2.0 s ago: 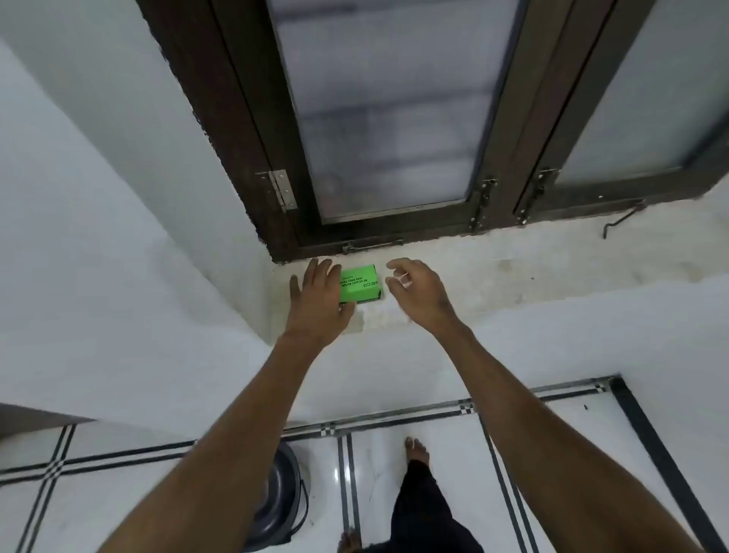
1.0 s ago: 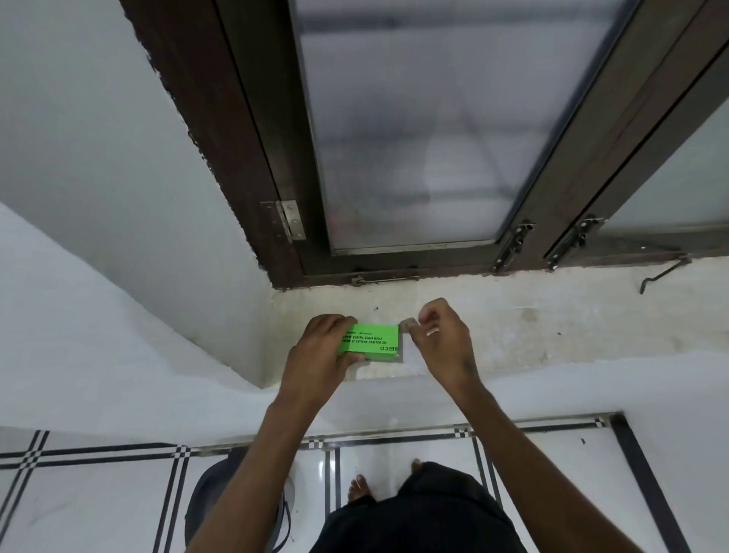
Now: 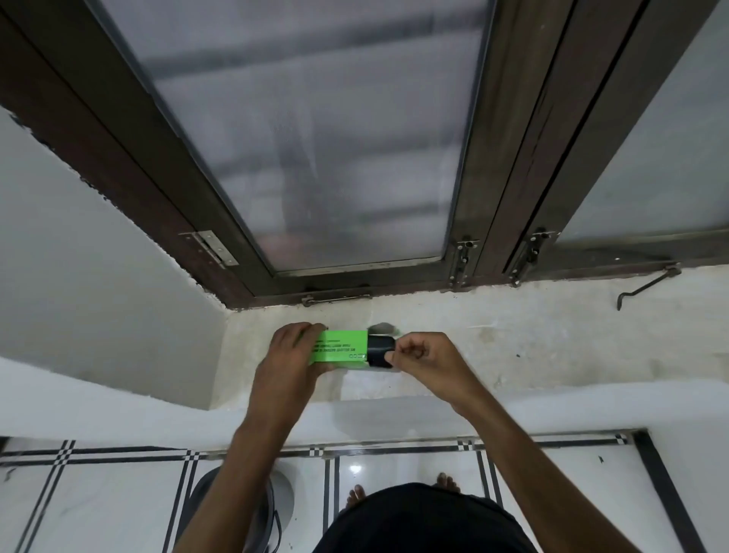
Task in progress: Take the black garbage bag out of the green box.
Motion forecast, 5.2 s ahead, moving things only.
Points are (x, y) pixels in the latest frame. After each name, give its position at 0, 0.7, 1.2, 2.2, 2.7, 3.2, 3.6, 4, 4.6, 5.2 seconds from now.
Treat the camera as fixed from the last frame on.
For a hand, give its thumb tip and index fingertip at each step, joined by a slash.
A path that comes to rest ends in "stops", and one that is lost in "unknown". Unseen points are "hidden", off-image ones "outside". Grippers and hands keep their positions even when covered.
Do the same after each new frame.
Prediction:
green cardboard box: (334, 348) (313, 353) stops
roll of black garbage bags: (379, 350) (400, 352) (415, 365) (455, 354) (438, 356) (451, 352) (441, 348) (434, 334) (415, 327) (431, 336)
black garbage bag: hidden hidden (443, 348) (584, 340) (542, 347) (589, 339) (593, 341) (608, 336) (613, 343) (610, 344)
left hand: (326, 372)/(319, 332) (386, 375)/(400, 378) (379, 320)/(431, 334) (482, 336)/(482, 333) (455, 327)/(458, 336) (469, 325)/(475, 328) (460, 325)/(464, 326) (458, 313)/(457, 312) (421, 294)/(423, 295) (444, 306)/(443, 315)
right hand: (390, 357)/(392, 362) (397, 370)/(410, 342) (437, 337)/(440, 346) (487, 314)/(481, 301) (561, 311)/(603, 330) (468, 331)/(464, 320) (472, 323)/(504, 332) (527, 324)/(534, 333) (482, 383)/(520, 372) (478, 320)/(511, 332)

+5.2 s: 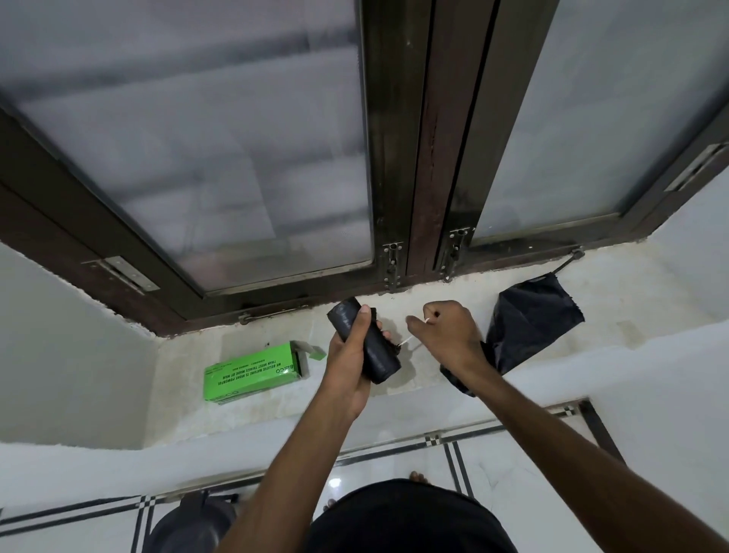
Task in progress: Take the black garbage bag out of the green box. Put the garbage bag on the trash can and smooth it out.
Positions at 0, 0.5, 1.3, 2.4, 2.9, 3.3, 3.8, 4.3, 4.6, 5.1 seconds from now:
green cardboard box: (253, 373) (253, 373) (253, 373) (263, 368) (265, 366) (273, 367) (277, 366) (273, 369) (267, 372) (241, 369)
roll of black garbage bags: (366, 340) (370, 349) (361, 335) (330, 357) (322, 347) (327, 341) hidden hidden hidden hidden
black garbage bag: (524, 327) (525, 325) (539, 320) (509, 337) stops
left hand: (375, 310)/(377, 318) (383, 318)/(382, 327) (369, 304)/(369, 305) (272, 393)/(263, 348) (274, 392)/(264, 346) (284, 390)/(278, 346) (287, 390)/(279, 346) (286, 392)/(278, 345) (278, 391)/(270, 347) (253, 392)/(244, 340)
right hand: (412, 319)/(440, 327) (427, 368)/(416, 359) (419, 315)/(429, 310) (351, 363)/(328, 341) (331, 362)/(322, 332) (332, 348)/(332, 321) (324, 345)/(319, 337) (312, 370)/(307, 355) (313, 368)/(293, 363) (315, 370)/(285, 345)

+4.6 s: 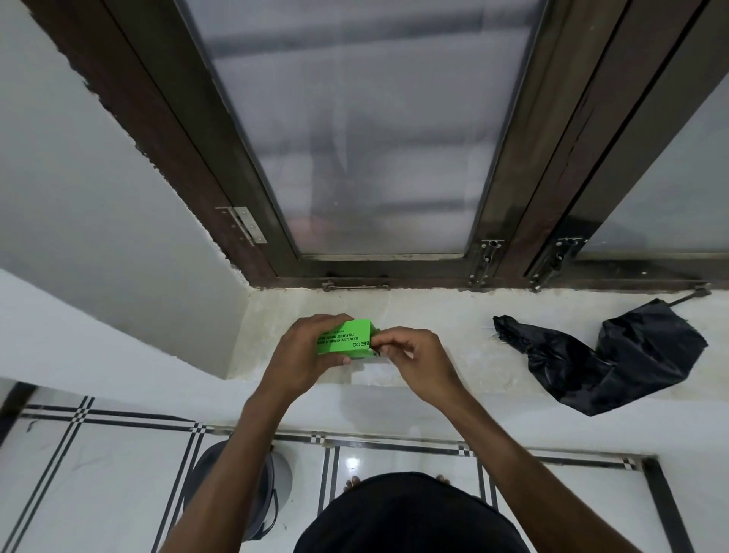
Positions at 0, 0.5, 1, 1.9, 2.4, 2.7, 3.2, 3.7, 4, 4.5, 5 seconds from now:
green cardboard box: (343, 340) (318, 332) (306, 336) stops
black garbage bag: (604, 363) (604, 363) (595, 373) (611, 478) outside outside outside outside outside outside outside
left hand: (349, 360)/(348, 317) (326, 355)/(324, 307) (520, 333)/(529, 329) (623, 512)/(626, 509) outside outside outside outside outside outside outside
right hand: (386, 347)/(368, 337) (387, 348)/(364, 319) (678, 310)/(651, 290) outside outside outside outside outside outside outside outside

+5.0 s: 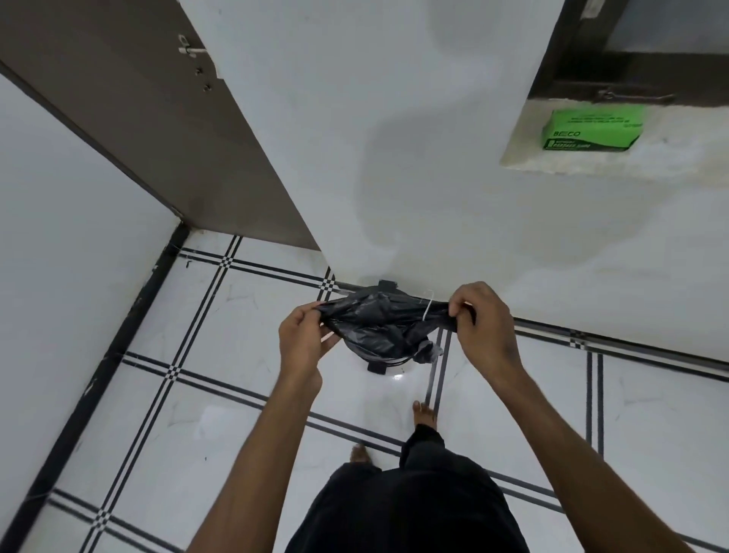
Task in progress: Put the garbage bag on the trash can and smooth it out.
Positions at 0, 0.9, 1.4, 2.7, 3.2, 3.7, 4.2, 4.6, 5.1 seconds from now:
black garbage bag: (383, 324) (335, 317) (361, 339) (358, 332) (359, 329) (316, 337) (298, 340) (301, 335) (344, 314)
left hand: (317, 315)/(328, 306) (247, 306)/(260, 302) (265, 294)/(271, 296) (324, 325)/(344, 324) (262, 330)/(269, 341) (234, 318)/(237, 311) (193, 345)/(201, 332) (224, 321)/(238, 314) (263, 314)/(267, 302)
right hand: (469, 315)/(452, 314) (449, 327)/(420, 308) (420, 337)/(399, 326) (367, 323)/(361, 319) (449, 315)/(450, 311) (405, 329)/(402, 321) (416, 348)/(398, 330) (397, 337)/(377, 320) (425, 307)/(428, 317)

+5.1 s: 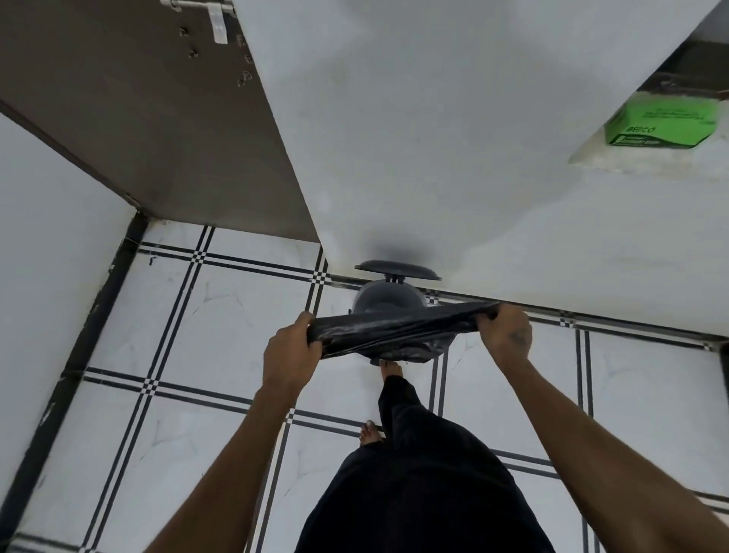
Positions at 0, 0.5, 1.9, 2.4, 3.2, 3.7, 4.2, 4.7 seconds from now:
black garbage bag: (401, 331) (402, 305) (392, 295) (392, 303) (388, 307) stops
left hand: (310, 338)/(313, 324) (339, 313)/(336, 315) (358, 296)/(364, 283) (350, 380)/(346, 377) (357, 312)/(353, 302) (364, 298)/(365, 301) (344, 322)/(343, 319) (343, 322)/(349, 317)
right hand: (485, 317)/(487, 327) (466, 316)/(455, 293) (429, 303)/(426, 295) (434, 322)/(426, 321) (417, 352)/(415, 353) (411, 354)/(411, 356) stops

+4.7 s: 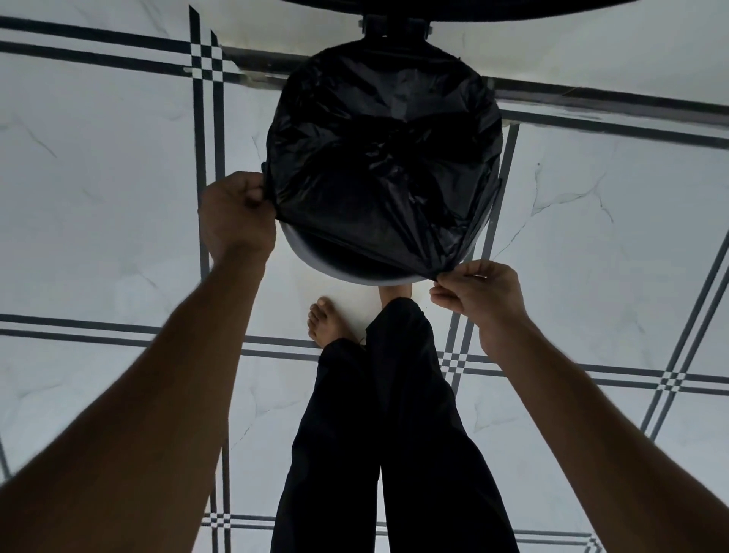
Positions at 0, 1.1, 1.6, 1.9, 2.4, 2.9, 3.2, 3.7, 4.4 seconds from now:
black garbage bag: (385, 152) (393, 154) (393, 154) (396, 156) (395, 159) (393, 162) (393, 166) (391, 163) (386, 158)
left hand: (258, 205)/(273, 186) (271, 191)/(269, 177) (285, 193)/(274, 183) (285, 200)/(283, 207) (282, 222)/(281, 223) (277, 227)/(279, 208) (270, 234)/(287, 209) (277, 224)/(280, 210) (277, 191)/(282, 200)
right hand: (442, 280)/(450, 278) (463, 269)/(473, 266) (457, 247)/(441, 253) (413, 267)/(423, 269) (410, 288)/(424, 280) (404, 282)/(420, 269) (401, 287)/(414, 285) (405, 285)/(411, 279) (497, 207)/(489, 217)

